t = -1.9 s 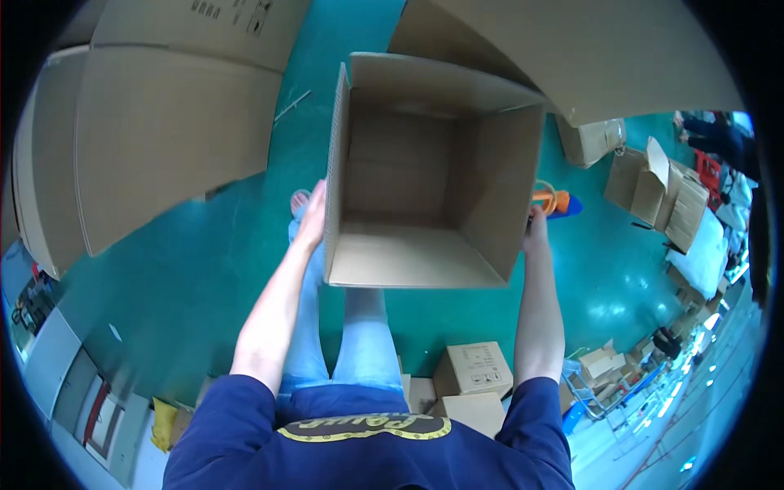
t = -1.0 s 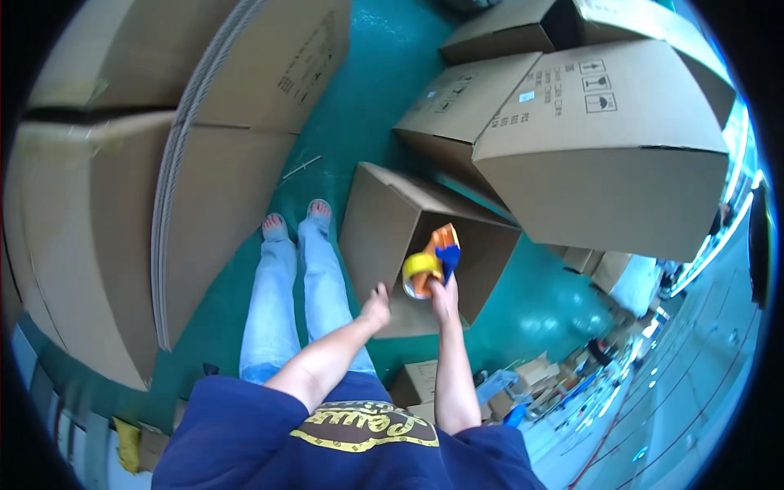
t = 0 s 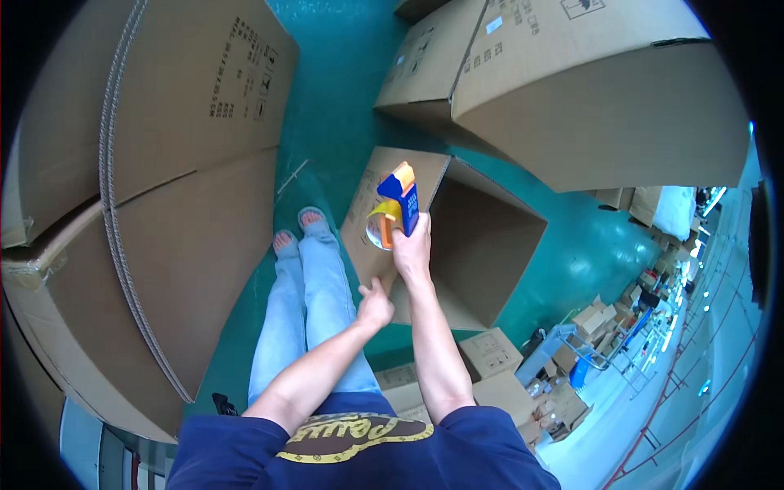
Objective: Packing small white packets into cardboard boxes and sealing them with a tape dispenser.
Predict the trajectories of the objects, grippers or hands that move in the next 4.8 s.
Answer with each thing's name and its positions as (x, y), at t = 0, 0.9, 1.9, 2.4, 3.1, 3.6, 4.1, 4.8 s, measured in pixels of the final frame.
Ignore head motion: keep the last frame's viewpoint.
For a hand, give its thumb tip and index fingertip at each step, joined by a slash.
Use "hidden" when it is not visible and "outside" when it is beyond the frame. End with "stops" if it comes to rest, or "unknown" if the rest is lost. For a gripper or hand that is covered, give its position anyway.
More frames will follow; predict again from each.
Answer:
large open cardboard carton: (441, 239) hidden hidden hidden outside outside outside hidden
left hand: (379, 304)/(369, 275) outside (75, 59)/(85, 58) unknown
right hand: (397, 227)/(408, 216) outside unknown

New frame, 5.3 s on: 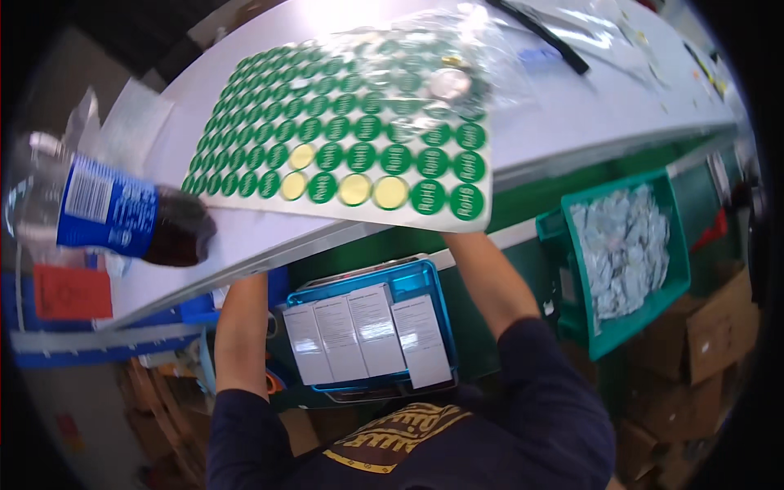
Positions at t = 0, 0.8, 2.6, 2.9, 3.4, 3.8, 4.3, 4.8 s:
small white product box: (265, 246) (265, 246) (265, 246) (508, 268) (480, 355) (436, 454) (432, 471) (417, 481)
small clear packet with white cable: hidden hidden (587, 283) (634, 318) (505, 429) (408, 467) hidden hidden
left hand: (270, 229)/(263, 220) (257, 256)/(253, 248) (459, 305)/(449, 253) (492, 304)/(477, 255) (490, 397)/(448, 377) (434, 487)/(374, 437) (429, 456)/(421, 419) (422, 459)/(399, 421)
right hand: (387, 175)/(372, 169) (332, 223)/(325, 202) (588, 287)/(591, 274) (641, 326)/(640, 313) (485, 434)/(494, 429) outside/(472, 449) (445, 452)/(444, 442) (429, 450)/(409, 436)

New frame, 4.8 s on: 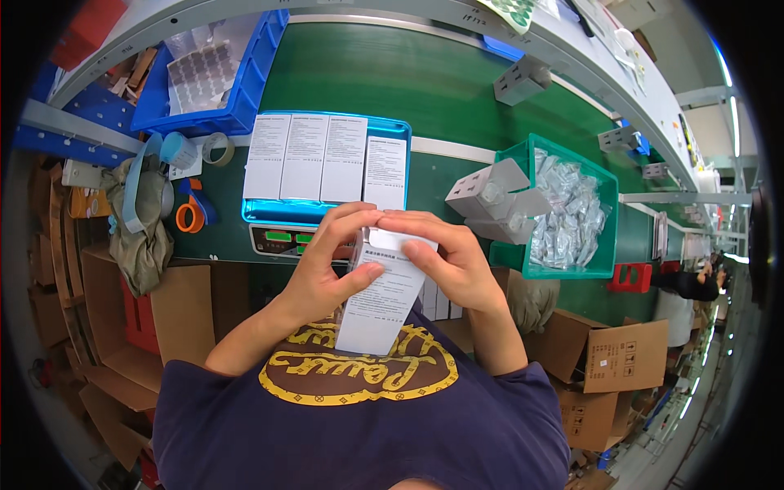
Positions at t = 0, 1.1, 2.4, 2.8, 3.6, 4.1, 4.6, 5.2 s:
small white product box: (380, 288) (340, 282) (305, 148) stops
small white product box: hidden hidden (471, 193) (508, 162) (468, 176) (409, 241) (417, 261) (411, 267)
small clear packet with white cable: hidden hidden (516, 230) (549, 228) (519, 185) hidden hidden hidden
left hand: (378, 276)/(371, 211) (327, 267)/(327, 228) (462, 212)/(484, 169) (492, 178)/(508, 132) (452, 212)/(486, 134) (398, 274)/(421, 210) (424, 265)/(431, 200) (423, 250)/(437, 196)
right hand: (405, 243)/(382, 225) (340, 263)/(348, 233) (509, 239)/(520, 224) (556, 228)/(561, 230) (510, 200)/(533, 194) (440, 266)/(444, 208) (451, 233)/(440, 202) (451, 232)/(437, 210)

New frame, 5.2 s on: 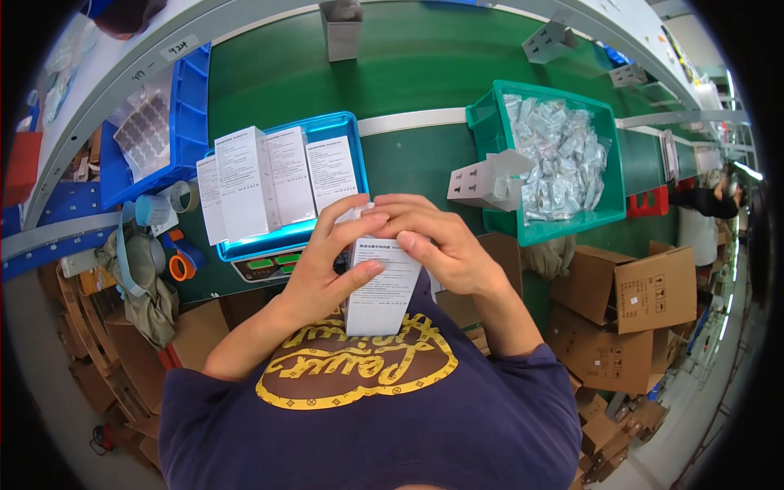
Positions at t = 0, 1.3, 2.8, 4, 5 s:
small white product box: (381, 276) (411, 163) stops
small white product box: (342, 31) (442, 81) (332, 290) (347, 277) (415, 151)
left hand: (377, 268)/(374, 208) (397, 99)/(437, 57) (345, 293)/(328, 235) (345, 266)/(313, 213) (393, 85)/(370, 43)
right hand: (398, 246)/(379, 223) (513, 155)/(518, 152) (351, 276)/(348, 250) (371, 246)/(353, 224) (437, 141)/(455, 122)

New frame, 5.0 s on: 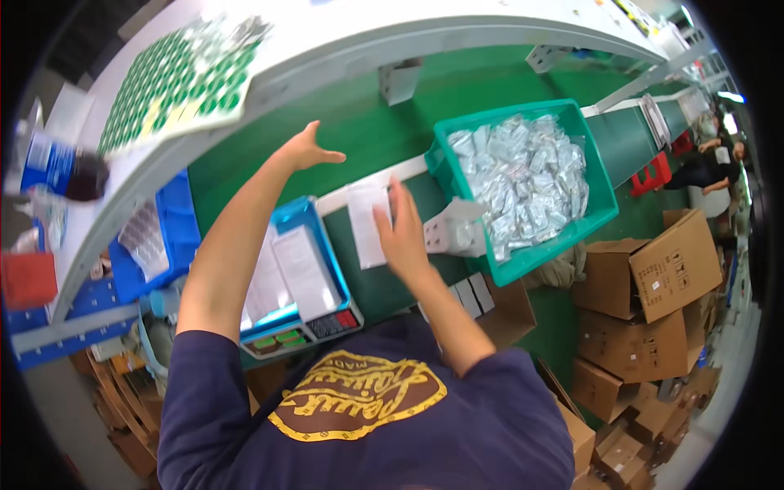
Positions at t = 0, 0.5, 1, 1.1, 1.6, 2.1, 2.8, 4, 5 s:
small white product box: (456, 230) (456, 230) (456, 230) (456, 230) (456, 230) (456, 230) (456, 230) (454, 228) (438, 307)
small white product box: (398, 81) (396, 89) (363, 116) (347, 135) (312, 267) (294, 356) (339, 370) (366, 214) (368, 216)
small clear packet with white cable: hidden (487, 240) (535, 175) (493, 180) (338, 266) (302, 348) hidden hidden hidden
left hand: (343, 159)/(316, 118) (401, 88)/(378, 73) (379, 128)/(346, 105) (383, 155)/(343, 127) (371, 279)/(300, 236) (325, 384)/(282, 324) (351, 366)/(332, 320) (355, 188)/(339, 171) (430, 362)/(416, 295)
right hand: (389, 209)/(404, 184) (503, 242)/(502, 224) (540, 186)/(549, 166) (500, 196)/(535, 161) (353, 283)/(339, 282) (328, 403)/(317, 340) (336, 342)/(314, 321) (451, 255)/(459, 242) (545, 208)/(555, 192)

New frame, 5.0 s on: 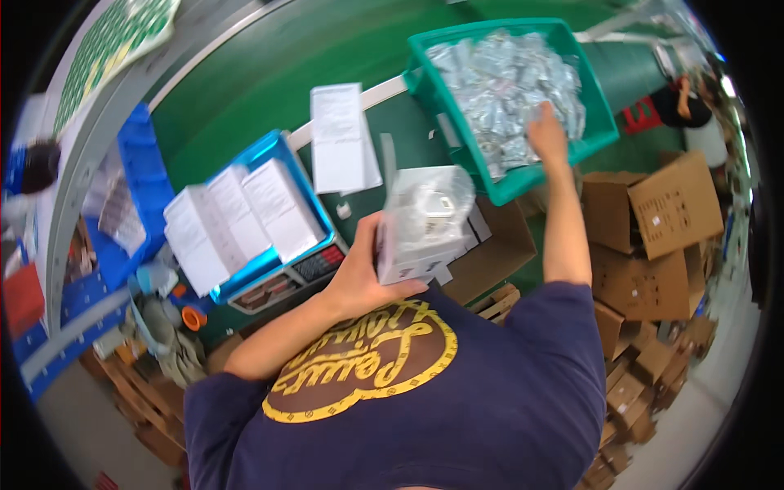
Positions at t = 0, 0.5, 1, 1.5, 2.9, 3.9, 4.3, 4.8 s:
small white product box: (423, 227) (384, 251) (390, 332) (373, 303) (356, 279) (349, 298) (412, 187) (415, 183)
small clear packet with white cable: (534, 114) (471, 291) (423, 317) (461, 326) (327, 272) hidden hidden hidden
left hand: (422, 291)/(397, 217) (385, 299)/(366, 224) (378, 346)/(365, 288) (369, 326)/(393, 288) (369, 333)/(313, 240) (353, 304)/(321, 243) (360, 325)/(360, 293) (165, 288)/(151, 265)
right hand: (531, 121)/(540, 105) (465, 308)/(565, 259) (421, 354)/(420, 338) (485, 335)/(499, 277) (354, 339)/(399, 239) (363, 280)/(343, 263) (419, 142)/(414, 139) (443, 121)/(445, 104)

